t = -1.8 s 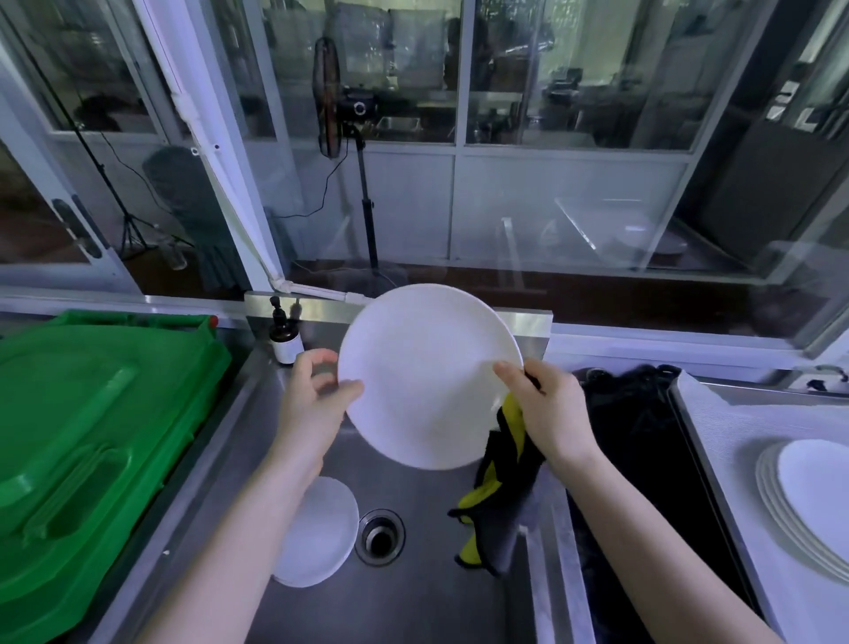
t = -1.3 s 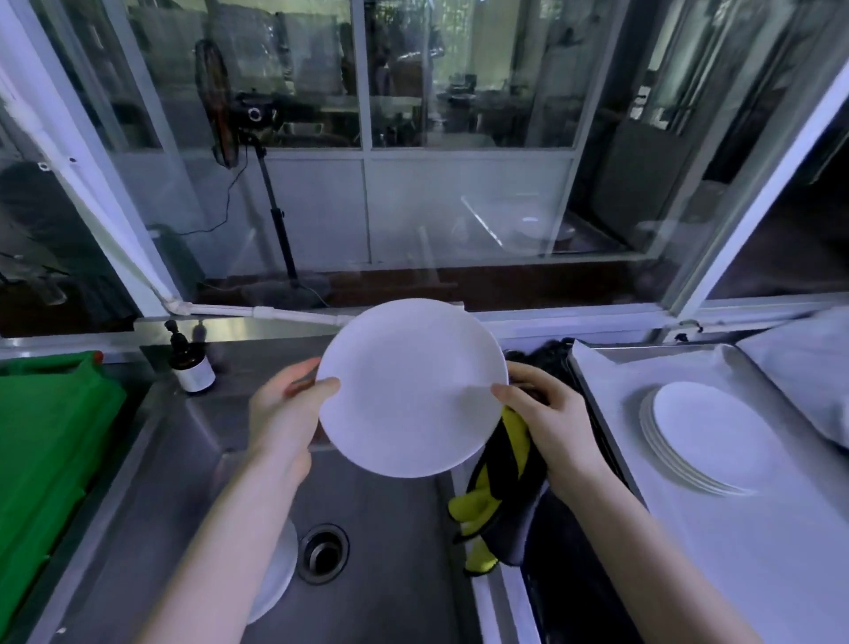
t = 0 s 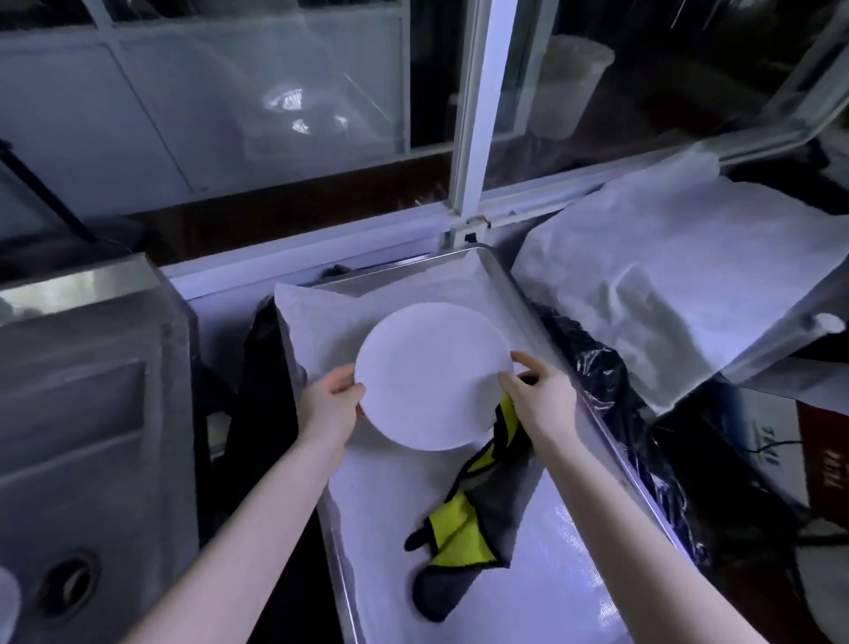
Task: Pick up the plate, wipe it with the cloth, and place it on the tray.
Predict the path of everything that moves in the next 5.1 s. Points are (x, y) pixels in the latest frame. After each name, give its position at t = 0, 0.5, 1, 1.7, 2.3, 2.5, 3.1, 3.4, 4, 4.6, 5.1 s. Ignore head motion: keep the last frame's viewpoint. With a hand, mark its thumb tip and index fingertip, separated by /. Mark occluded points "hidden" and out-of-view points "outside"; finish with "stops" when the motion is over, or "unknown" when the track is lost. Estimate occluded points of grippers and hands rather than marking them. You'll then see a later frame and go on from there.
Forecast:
white round plate: (434, 376) (433, 369) (430, 356) stops
white round plate: (7, 604) (7, 604) (7, 604) (7, 604) (7, 604) (7, 604) (7, 604) (2, 624) outside outside outside
grey and yellow cloth: (475, 511) (478, 498) (475, 494) outside outside outside outside outside outside outside outside
left hand: (357, 395)/(366, 368) (366, 379)/(377, 357) (366, 373)/(362, 353) outside outside outside outside outside outside outside outside
right hand: (505, 374)/(500, 352) (505, 368)/(494, 350) (489, 361)/(485, 346) outside outside outside outside outside outside outside outside

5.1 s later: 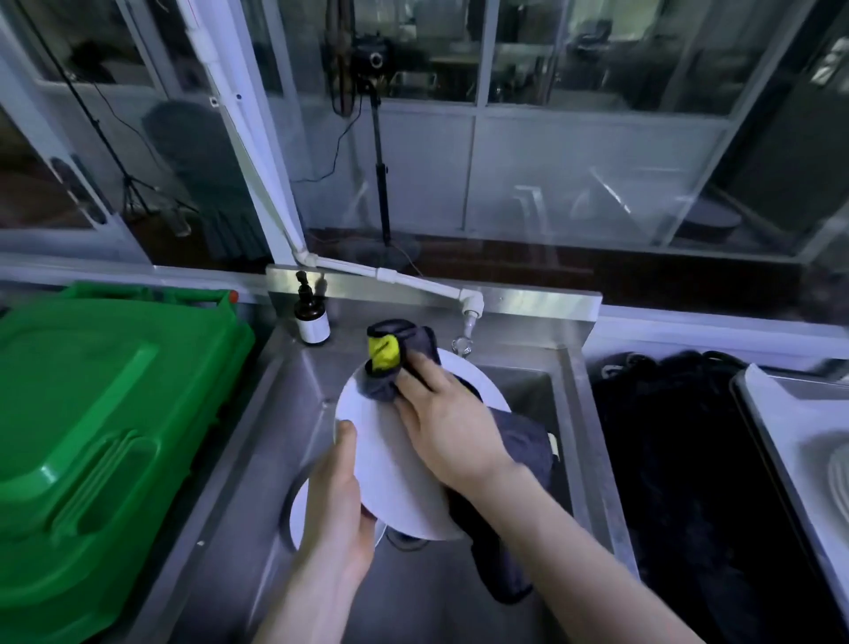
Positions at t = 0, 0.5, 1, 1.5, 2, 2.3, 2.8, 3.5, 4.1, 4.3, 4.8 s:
white round plate: (422, 445) (415, 405) (425, 407) (410, 402) (414, 386) (380, 389) (409, 399) (405, 412) (441, 462) (400, 403) (447, 464)
grey and yellow cloth: (471, 445) (414, 417) (423, 403) (481, 421) (420, 416) (433, 452) (451, 417) (445, 411) (440, 394) (460, 431) (453, 393)
left hand: (346, 420)/(377, 418) (337, 384)/(392, 400) (344, 367)/(390, 366) (333, 369)/(370, 366) (328, 363)/(381, 359) (292, 360)/(348, 355) (327, 372)/(398, 392) (341, 395)/(374, 398) (363, 388)/(394, 392) (320, 364)/(352, 369) (391, 372)/(408, 382)
right hand: (401, 399)/(393, 376) (391, 448)/(376, 428) (372, 416)/(361, 374) (416, 347)/(421, 310) (371, 401)/(362, 393) (428, 445)/(425, 433) (395, 465)/(371, 447) (450, 421)/(433, 416) (450, 381)/(470, 370) (466, 425)/(474, 416) (452, 370)/(464, 354)

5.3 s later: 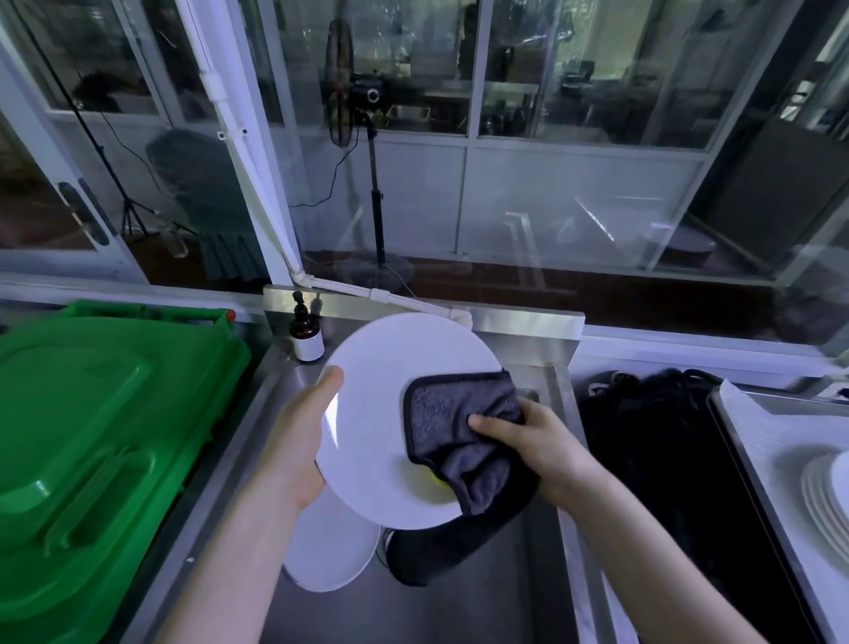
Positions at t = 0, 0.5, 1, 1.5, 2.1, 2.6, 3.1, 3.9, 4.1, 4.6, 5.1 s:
white round plate: (411, 421) (428, 408) (440, 451) (417, 400) (431, 391) (445, 474) (413, 415) (414, 416) (412, 418) (407, 402) (403, 455)
grey and yellow cloth: (464, 454) (476, 408) (476, 417) (458, 442) (476, 409) (465, 424) (457, 463) (457, 439) (467, 440) (451, 443) (443, 434)
left hand: (340, 365)/(367, 367) (377, 372)/(376, 373) (408, 404)/(411, 381) (374, 386)/(370, 372) (375, 387)/(373, 381) (420, 419)/(429, 402) (363, 394)/(363, 388) (346, 385)/(353, 385) (358, 366)/(363, 372) (339, 373)/(349, 383) (391, 372)/(390, 372)
right hand: (468, 425)/(470, 416) (485, 387)/(487, 386) (471, 393)/(483, 385) (466, 420)/(468, 421) (488, 391)/(487, 394) (443, 401)/(466, 387) (463, 434)/(468, 437) (464, 426)/(462, 430) (464, 405)/(474, 404) (461, 422)/(464, 426) (447, 406)/(461, 408)

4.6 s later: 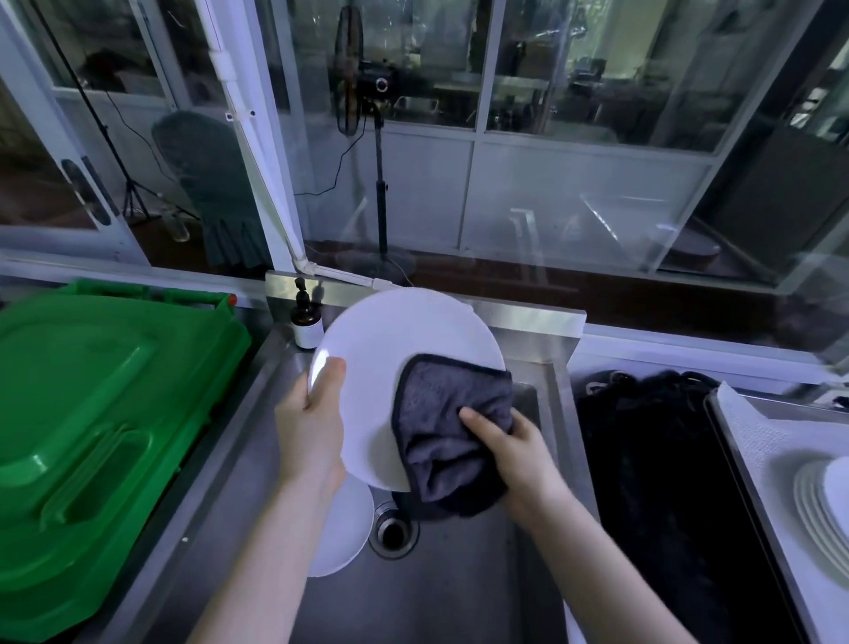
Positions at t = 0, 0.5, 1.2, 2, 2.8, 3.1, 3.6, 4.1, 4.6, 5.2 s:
white round plate: (407, 390) (402, 442) (400, 436) (430, 446) (400, 442) (419, 435) (396, 432) (393, 446) (365, 394) (367, 376)
grey and yellow cloth: (450, 433) (442, 423) (440, 417) (466, 420) (436, 471) (474, 393) (413, 344) (398, 349) (437, 343) (440, 382)
left hand: (341, 358)/(350, 368) (393, 360)/(392, 359) (409, 369)/(415, 356) (419, 384)/(430, 364) (382, 404)/(392, 409) (385, 404)/(394, 383) (375, 393)/(387, 370) (358, 397)/(378, 381) (302, 370)/(326, 343) (299, 356)/(329, 333)
right hand: (461, 412)/(464, 416) (447, 396)/(461, 398) (443, 396)/(457, 391) (465, 394)/(481, 388) (436, 490)/(415, 453) (482, 385)/(477, 403) (401, 374)/(406, 331) (383, 380)/(377, 338) (438, 367)/(443, 324) (419, 424)/(425, 375)

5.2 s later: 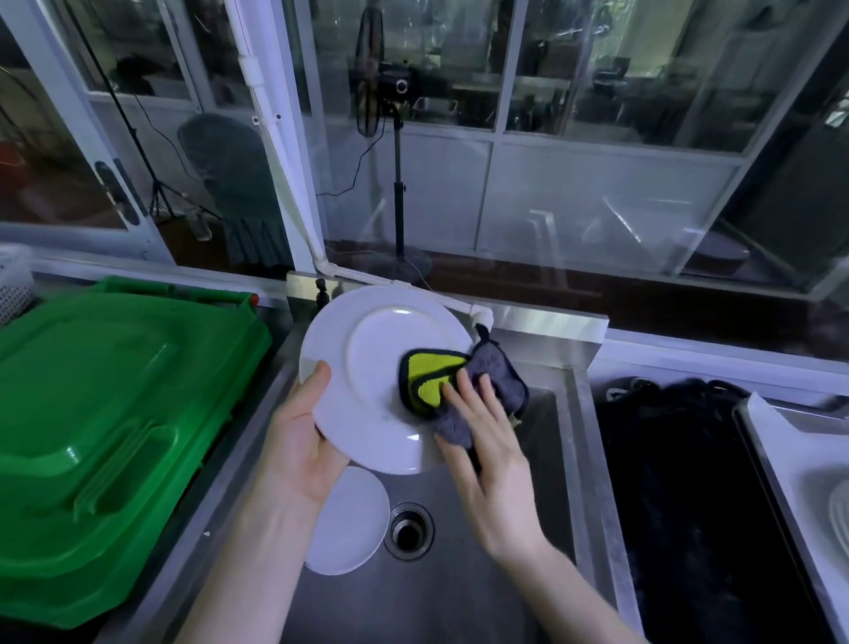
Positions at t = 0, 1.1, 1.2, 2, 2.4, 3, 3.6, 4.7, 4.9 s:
white round plate: (390, 380) (408, 383) (410, 387) (380, 389) (403, 396) (427, 404) (436, 406) (610, 448) (665, 470)
grey and yellow cloth: (463, 388) (419, 420) (430, 411) (436, 394) (466, 371) (474, 372) (559, 494) (740, 602) outside
left hand: (324, 359)/(353, 336) (364, 364)/(419, 390) (367, 376)/(402, 375) (333, 370)/(355, 357) (355, 376)/(381, 357) (389, 384)/(405, 360) (382, 369)/(398, 353) (511, 412)/(521, 387) (564, 429)/(569, 403)
right hand: (442, 430)/(448, 381) (384, 467)/(382, 411) (383, 434)/(377, 381) (415, 432)/(416, 377) (420, 369)/(429, 319) (439, 386)/(443, 337) (511, 487)/(514, 420) (723, 483)/(730, 471) (797, 519)/(803, 517)

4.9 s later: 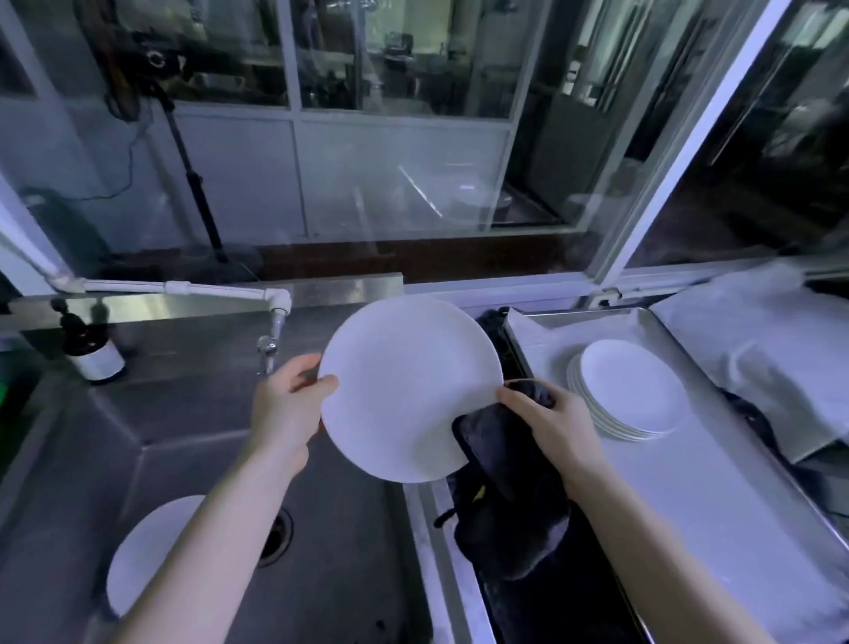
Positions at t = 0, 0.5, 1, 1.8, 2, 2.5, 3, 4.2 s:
white round plate: (411, 388) (594, 398) (659, 387) (633, 384) (632, 386) (643, 383) (643, 383) hidden
grey and yellow cloth: (509, 485) (691, 505) (735, 468) (711, 460) (709, 461) (705, 424) (545, 444) (205, 512)
left hand: (330, 380)/(330, 356) (527, 382)/(529, 362) (608, 392)/(609, 368) (586, 391)/(595, 375) (586, 392)/(592, 379) (643, 388)/(646, 387) (555, 465)/(528, 427) (123, 505)/(124, 496)
right hand: (495, 391)/(497, 388) (677, 431)/(671, 409) (725, 410)/(728, 410) (693, 401)/(694, 402) (692, 400)/(685, 393) (687, 367)/(685, 370) (543, 362)/(529, 382) (212, 463)/(219, 469)

